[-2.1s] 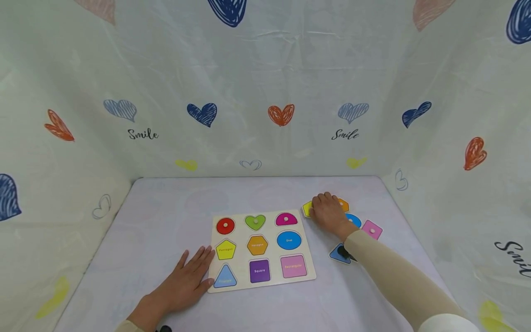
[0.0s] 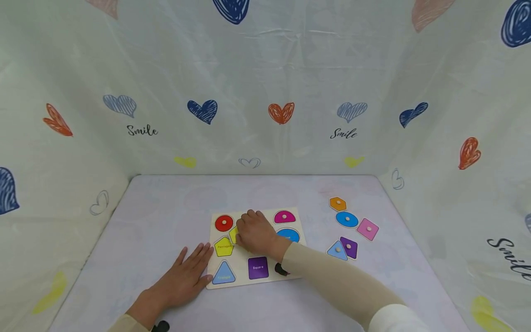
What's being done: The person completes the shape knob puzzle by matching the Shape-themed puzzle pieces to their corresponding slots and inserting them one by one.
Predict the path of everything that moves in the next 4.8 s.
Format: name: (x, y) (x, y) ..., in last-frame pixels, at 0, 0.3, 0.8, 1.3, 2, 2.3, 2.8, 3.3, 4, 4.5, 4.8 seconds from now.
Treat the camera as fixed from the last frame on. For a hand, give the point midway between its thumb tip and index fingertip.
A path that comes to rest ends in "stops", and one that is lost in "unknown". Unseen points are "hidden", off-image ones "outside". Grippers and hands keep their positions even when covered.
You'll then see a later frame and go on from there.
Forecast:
yellow pentagon puzzle piece: (238, 236) (232, 242) (228, 246) stops
right hand: (235, 234) (229, 238) (224, 244) (220, 244) (219, 244) (220, 244) (220, 244) (226, 238) (265, 222) (302, 206) (327, 198)

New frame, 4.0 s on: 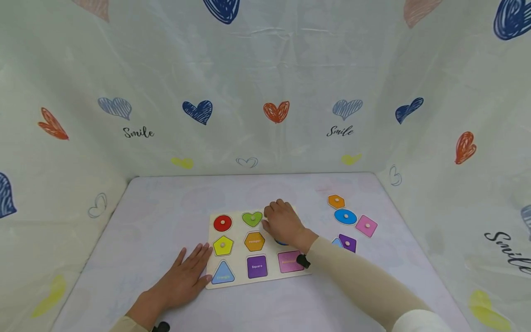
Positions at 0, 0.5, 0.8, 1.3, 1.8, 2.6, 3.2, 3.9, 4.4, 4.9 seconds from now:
orange hexagon puzzle piece: (336, 201) (336, 201) (336, 201) (336, 201) (335, 200) (328, 199) (311, 201) (283, 214) (268, 228) (260, 237)
right hand: (263, 221) (300, 204) (324, 196) (338, 201) (338, 202) (333, 201) (314, 201) (285, 214) (269, 227) (260, 235)

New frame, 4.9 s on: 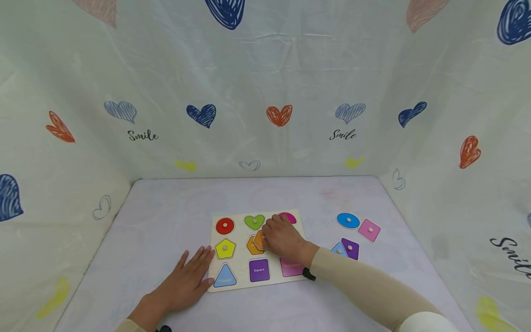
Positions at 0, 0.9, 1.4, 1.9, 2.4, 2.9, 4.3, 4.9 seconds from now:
right hand: (262, 238) (256, 243) (254, 244) (254, 244) (254, 244) (254, 244) (323, 219) (349, 221)

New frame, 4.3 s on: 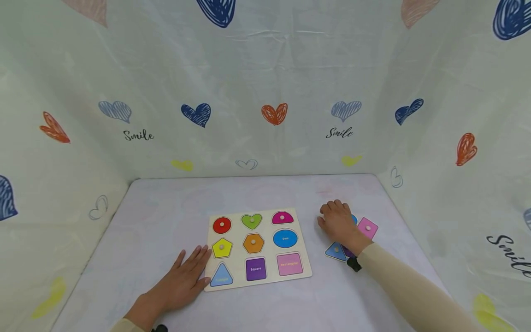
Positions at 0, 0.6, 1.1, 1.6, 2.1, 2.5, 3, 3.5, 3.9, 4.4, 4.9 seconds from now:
blue oval puzzle piece: (352, 219) (345, 218) (345, 218) (343, 217) (328, 213) (316, 216) (297, 227) (287, 237) stops
right hand: (320, 217) (346, 220) (348, 220) (347, 219) (331, 215) (318, 217) (299, 229) (288, 237) stops

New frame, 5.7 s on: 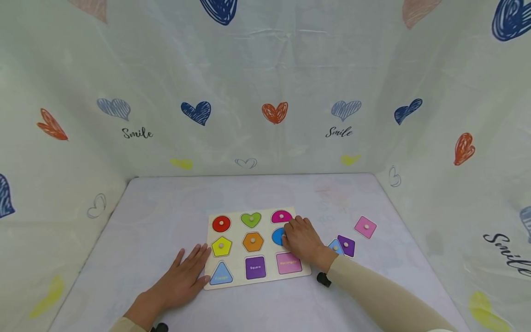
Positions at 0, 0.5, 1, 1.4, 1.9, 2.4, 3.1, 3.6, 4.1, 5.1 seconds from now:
light blue triangle puzzle piece: (335, 247) (335, 247) (335, 247) (335, 247) (335, 247) (333, 247) (333, 247) (330, 245) (318, 240) (265, 245)
right hand: (284, 238) (285, 237) (304, 237) (326, 243) (338, 247) (336, 248) (335, 247) (333, 246) (321, 240) (264, 244)

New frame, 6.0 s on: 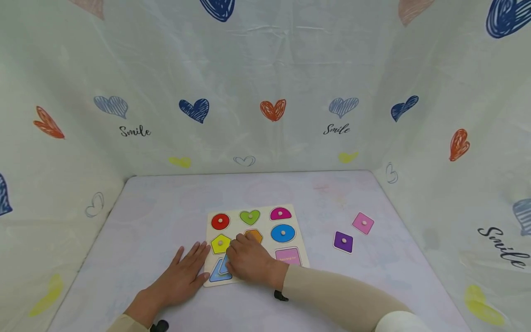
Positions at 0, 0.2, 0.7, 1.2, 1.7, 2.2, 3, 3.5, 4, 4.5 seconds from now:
light blue triangle puzzle piece: (228, 266) (223, 270) stops
right hand: (225, 262) (221, 265) (215, 269) (215, 270) (215, 269) (223, 260) (263, 236) (291, 233) (332, 236) (348, 243)

